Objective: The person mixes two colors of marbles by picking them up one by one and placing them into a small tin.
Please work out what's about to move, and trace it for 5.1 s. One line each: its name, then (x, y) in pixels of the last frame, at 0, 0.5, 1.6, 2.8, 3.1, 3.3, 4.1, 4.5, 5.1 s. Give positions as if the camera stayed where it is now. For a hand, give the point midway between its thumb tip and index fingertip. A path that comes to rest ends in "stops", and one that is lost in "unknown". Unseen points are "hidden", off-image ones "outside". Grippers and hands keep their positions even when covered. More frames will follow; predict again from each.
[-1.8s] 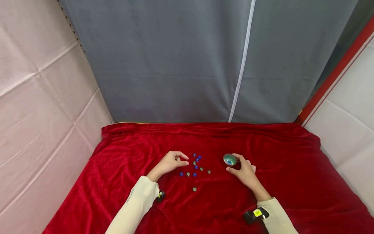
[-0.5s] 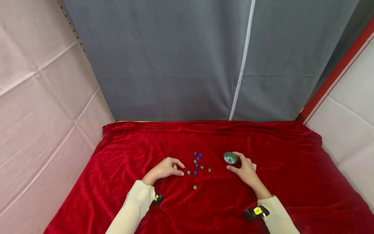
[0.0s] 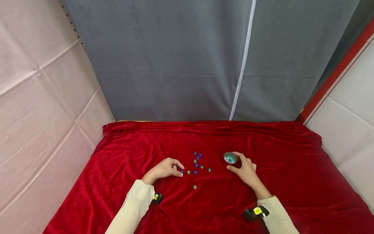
blue glass marble: (182, 172) (182, 172) (184, 165) (207, 157) (215, 157) (220, 157) (230, 157) hidden hidden
left hand: (183, 174) (182, 175) (184, 168) (207, 160) (216, 160) (222, 160) (232, 159) (230, 157) (217, 155)

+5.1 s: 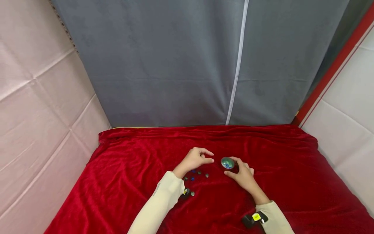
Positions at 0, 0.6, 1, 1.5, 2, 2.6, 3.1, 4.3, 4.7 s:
green glass marble: (186, 179) (186, 179) (186, 179) (186, 179) (186, 178) (186, 178) (186, 178) (191, 167) (196, 167)
left hand: (213, 159) (200, 163) (192, 168) (188, 174) (187, 178) (187, 180) (187, 181) (192, 171) (197, 170)

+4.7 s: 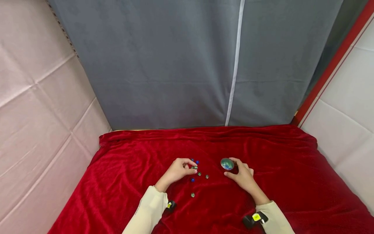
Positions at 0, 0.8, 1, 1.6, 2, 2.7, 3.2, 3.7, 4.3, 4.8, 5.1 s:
green glass marble: (195, 168) (211, 164) (214, 163) (222, 161) (226, 161) hidden hidden hidden hidden hidden hidden
left hand: (197, 171) (213, 167) (216, 165) (223, 163) (227, 163) (216, 162) (208, 162) (200, 164) (194, 167) stops

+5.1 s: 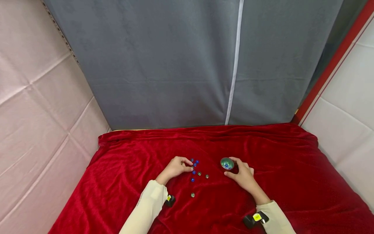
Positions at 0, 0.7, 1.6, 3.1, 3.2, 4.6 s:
green glass marble: (192, 168) (193, 168) (193, 166) (216, 159) (218, 159) hidden
left hand: (192, 169) (193, 170) (194, 169) (217, 162) (220, 161) (224, 159)

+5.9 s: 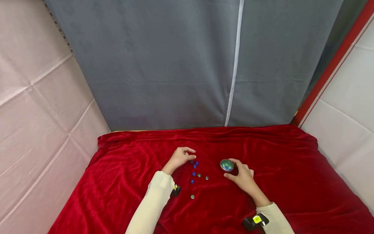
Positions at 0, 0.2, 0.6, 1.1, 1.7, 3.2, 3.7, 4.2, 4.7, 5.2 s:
blue glass marble: (192, 161) (192, 161) (192, 161) (192, 161) (191, 161) (203, 157) (215, 159) (224, 164) (227, 164) hidden
left hand: (196, 156) (194, 158) (193, 160) (193, 163) (192, 163) (204, 159) (217, 162) (225, 167) (228, 167) (225, 163)

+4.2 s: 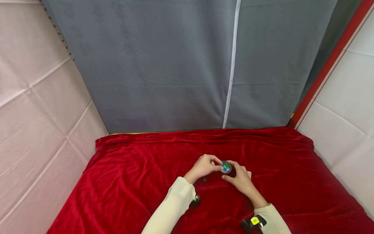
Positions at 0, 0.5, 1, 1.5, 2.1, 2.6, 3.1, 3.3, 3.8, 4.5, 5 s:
left hand: (223, 168) (226, 168) (223, 165) (212, 160) (199, 160) (194, 165) (194, 169) (193, 169) (193, 170) (193, 170) (195, 168)

